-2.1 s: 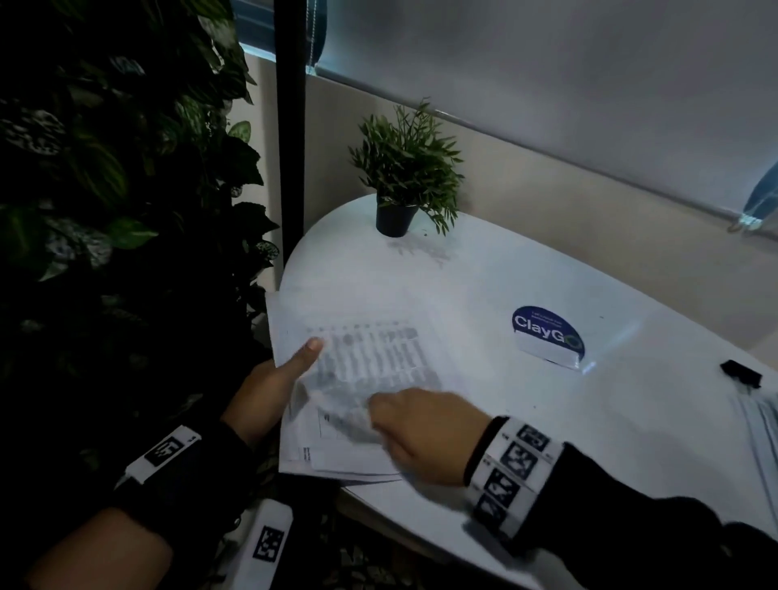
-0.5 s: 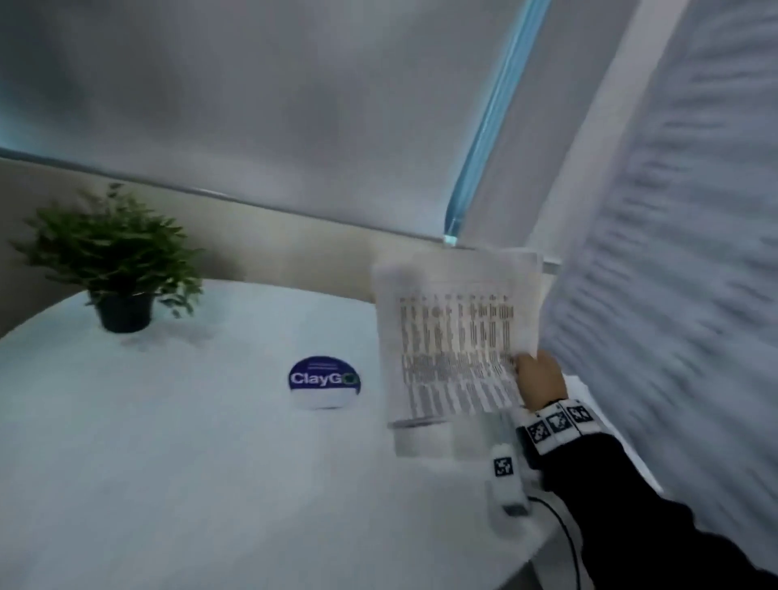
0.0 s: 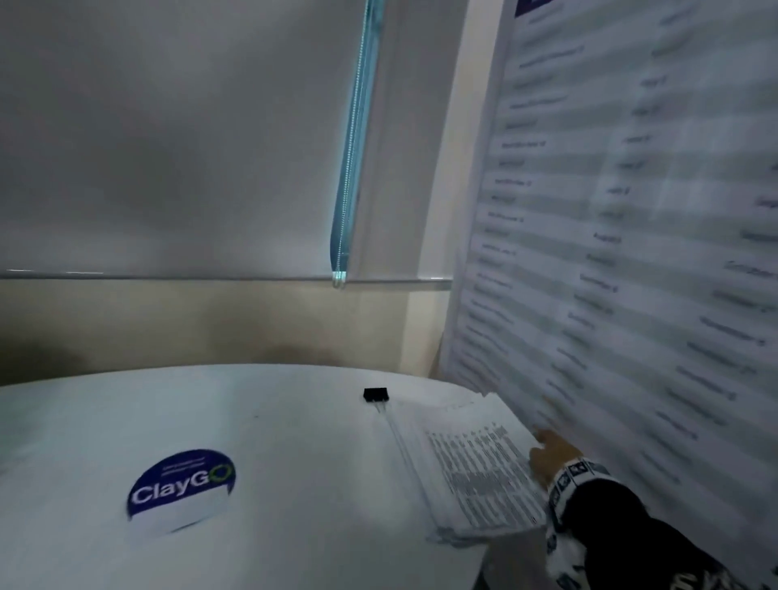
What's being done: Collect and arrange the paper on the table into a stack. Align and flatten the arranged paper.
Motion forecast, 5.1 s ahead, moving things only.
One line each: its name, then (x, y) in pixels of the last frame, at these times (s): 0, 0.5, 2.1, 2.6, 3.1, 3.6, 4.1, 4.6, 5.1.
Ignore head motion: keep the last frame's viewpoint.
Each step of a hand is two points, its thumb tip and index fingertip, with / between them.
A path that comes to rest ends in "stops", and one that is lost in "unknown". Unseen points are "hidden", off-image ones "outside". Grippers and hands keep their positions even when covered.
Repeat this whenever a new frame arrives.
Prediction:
thick stack of printed paper: (447, 484) hidden (280, 390) (144, 534) (50, 568) outside outside outside outside

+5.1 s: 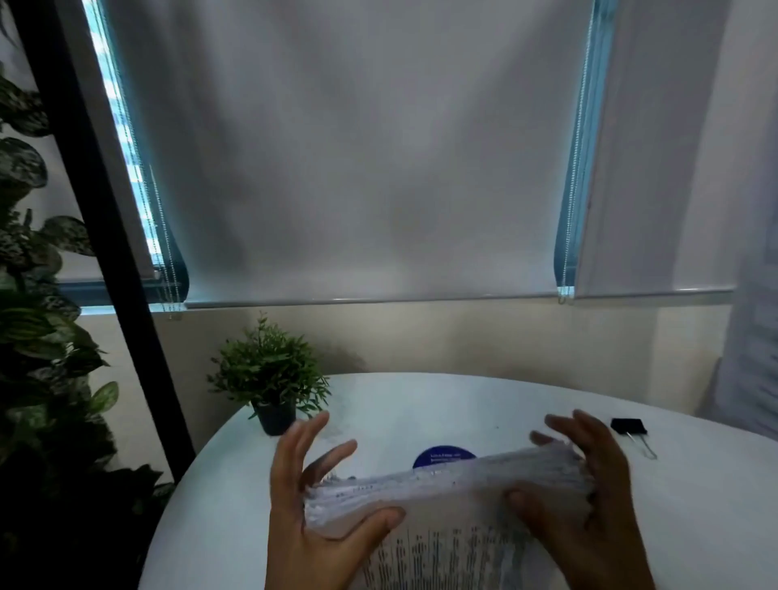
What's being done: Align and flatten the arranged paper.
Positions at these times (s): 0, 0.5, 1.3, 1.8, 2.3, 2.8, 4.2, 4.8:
thick stack of printed paper: (447, 533) (437, 519) (451, 531) (446, 528) (457, 545) (458, 545) (446, 519) (436, 540)
left hand: (412, 523)/(335, 420) (404, 496)/(358, 447) (409, 523)/(360, 437) (412, 501)/(344, 421) (420, 534)/(357, 458) (417, 493)/(381, 465) (394, 506)/(349, 449) (397, 481)/(358, 459)
right hand: (495, 510)/(555, 428) (480, 482)/(519, 439) (516, 530)/(535, 442) (488, 498)/(552, 423) (498, 516)/(557, 459) (514, 496)/(545, 477) (490, 500)/(535, 420) (486, 480)/(514, 457)

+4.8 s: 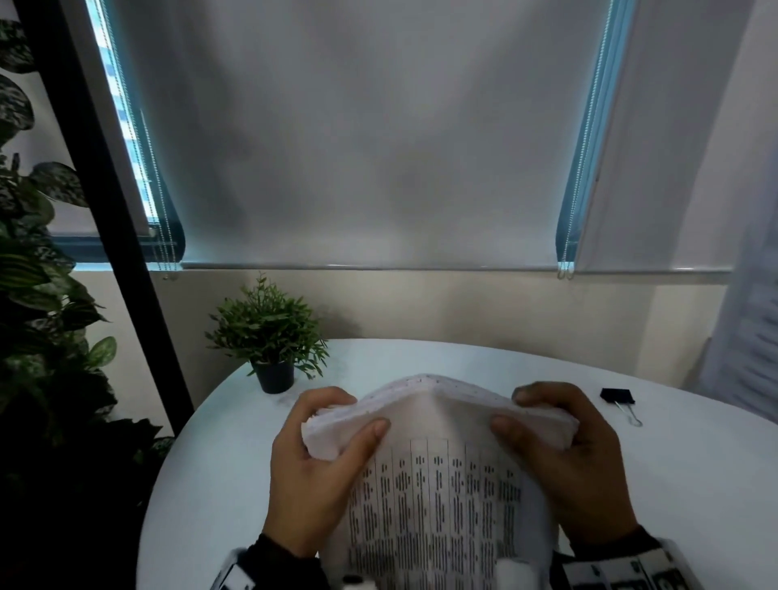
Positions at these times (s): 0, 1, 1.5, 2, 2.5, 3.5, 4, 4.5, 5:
thick stack of printed paper: (435, 484) (426, 513) (428, 515) (398, 537) (419, 530) (420, 496) (410, 453) (426, 488) (422, 488)
left hand: (399, 431)/(361, 409) (382, 440)/(345, 407) (389, 461)/(309, 371) (382, 488)/(350, 417) (377, 488)/(344, 421) (375, 496)/(339, 432) (412, 481)/(355, 431) (375, 474)/(354, 428) (357, 479)/(353, 440)
right hand: (486, 432)/(515, 411) (472, 430)/(495, 404) (482, 445)/(522, 388) (327, 479)/(360, 396) (417, 482)/(388, 423) (481, 523)/(485, 442) (408, 537)/(472, 455) (476, 488)/(506, 434) (346, 453)/(367, 369)

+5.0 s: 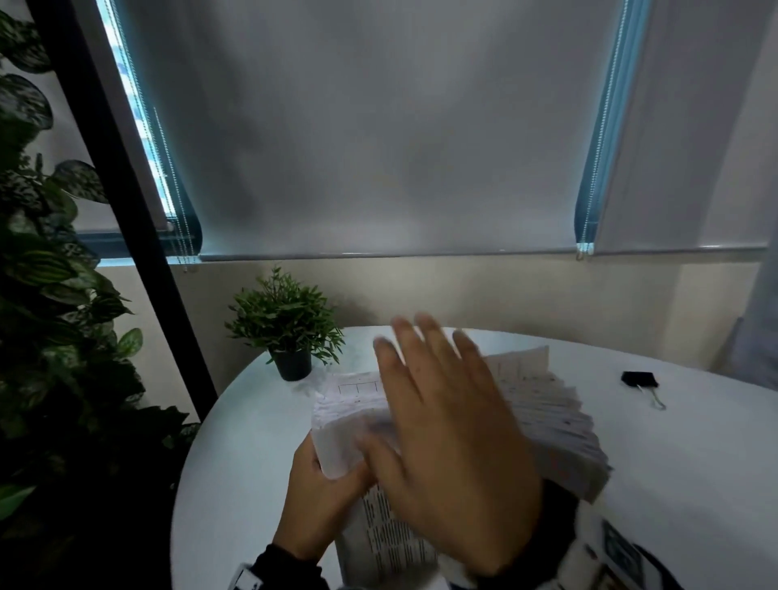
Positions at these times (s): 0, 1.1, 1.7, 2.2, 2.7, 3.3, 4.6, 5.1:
thick stack of printed paper: (438, 468) (453, 480) (442, 472) (449, 475) (455, 479) (461, 479) (451, 466) (451, 459)
left hand: (373, 460)/(369, 423) (399, 449)/(381, 405) (388, 446)/(364, 398) unknown
right hand: (361, 434)/(380, 353) (510, 465)/(519, 399) (499, 465)/(509, 402) unknown

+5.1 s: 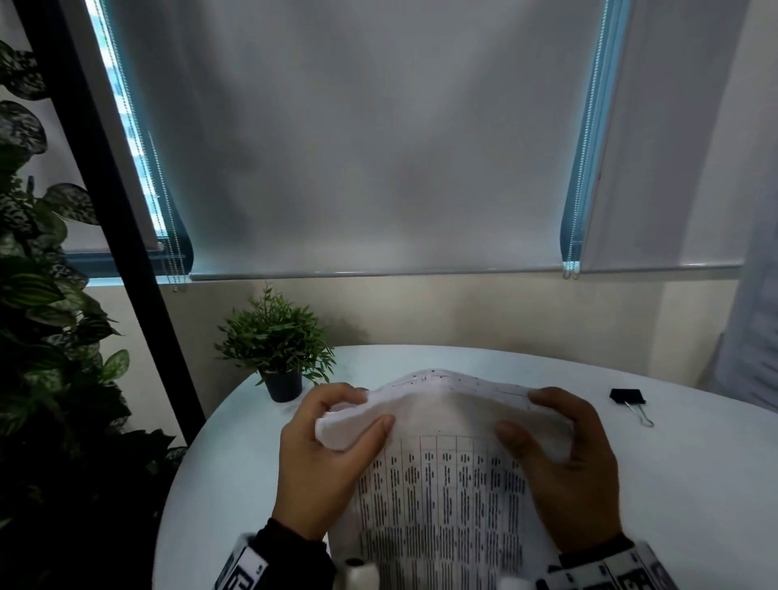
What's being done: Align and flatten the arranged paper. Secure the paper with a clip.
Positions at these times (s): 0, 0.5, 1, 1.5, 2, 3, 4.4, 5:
thick stack of printed paper: (440, 484) (440, 493) (454, 478) (441, 493) (437, 476) (435, 481) (449, 445) (451, 484)
black binder clip: (627, 397) (627, 397) (627, 397) (627, 397) (627, 397) (627, 397) (633, 412) (594, 474)
left hand: (398, 429)/(368, 406) (398, 475)/(367, 408) (375, 463)/(374, 422) (392, 445)/(377, 421) (377, 430)/(368, 409) (370, 446)/(363, 431) (391, 443)/(387, 430) (395, 442)/(387, 430)
right hand: (494, 429)/(532, 410) (488, 444)/(526, 411) (325, 470)/(339, 382) (469, 423)/(486, 402) (487, 410)/(516, 387) (361, 440)/(365, 385) (637, 434)/(623, 406) (622, 449)/(619, 453)

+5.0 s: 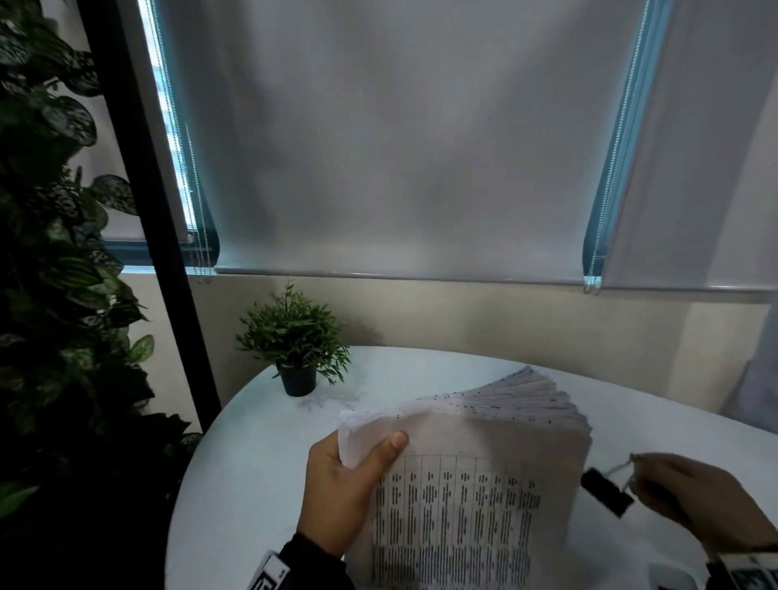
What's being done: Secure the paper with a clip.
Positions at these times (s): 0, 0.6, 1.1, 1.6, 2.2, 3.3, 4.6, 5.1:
thick stack of printed paper: (462, 487) (477, 478) (473, 490) (467, 503) (474, 508) (484, 506) (488, 510) (488, 535)
black binder clip: (607, 491) (490, 431) (506, 433) (514, 441) (525, 446) (493, 468) (457, 516) (537, 456)
left hand: (409, 440)/(401, 429) (438, 446)/(437, 447) (446, 467)/(449, 449) (442, 470)/(441, 449) (449, 468)/(447, 452) (448, 467)/(442, 454) (452, 473)/(450, 458) (471, 483)/(457, 457)
right hand: (637, 468)/(633, 473) (435, 486)/(435, 477) (452, 470)/(440, 468) (449, 471)/(446, 480) (486, 499)/(488, 516) (506, 524)/(514, 518) outside/(487, 485) (558, 499)/(587, 495)

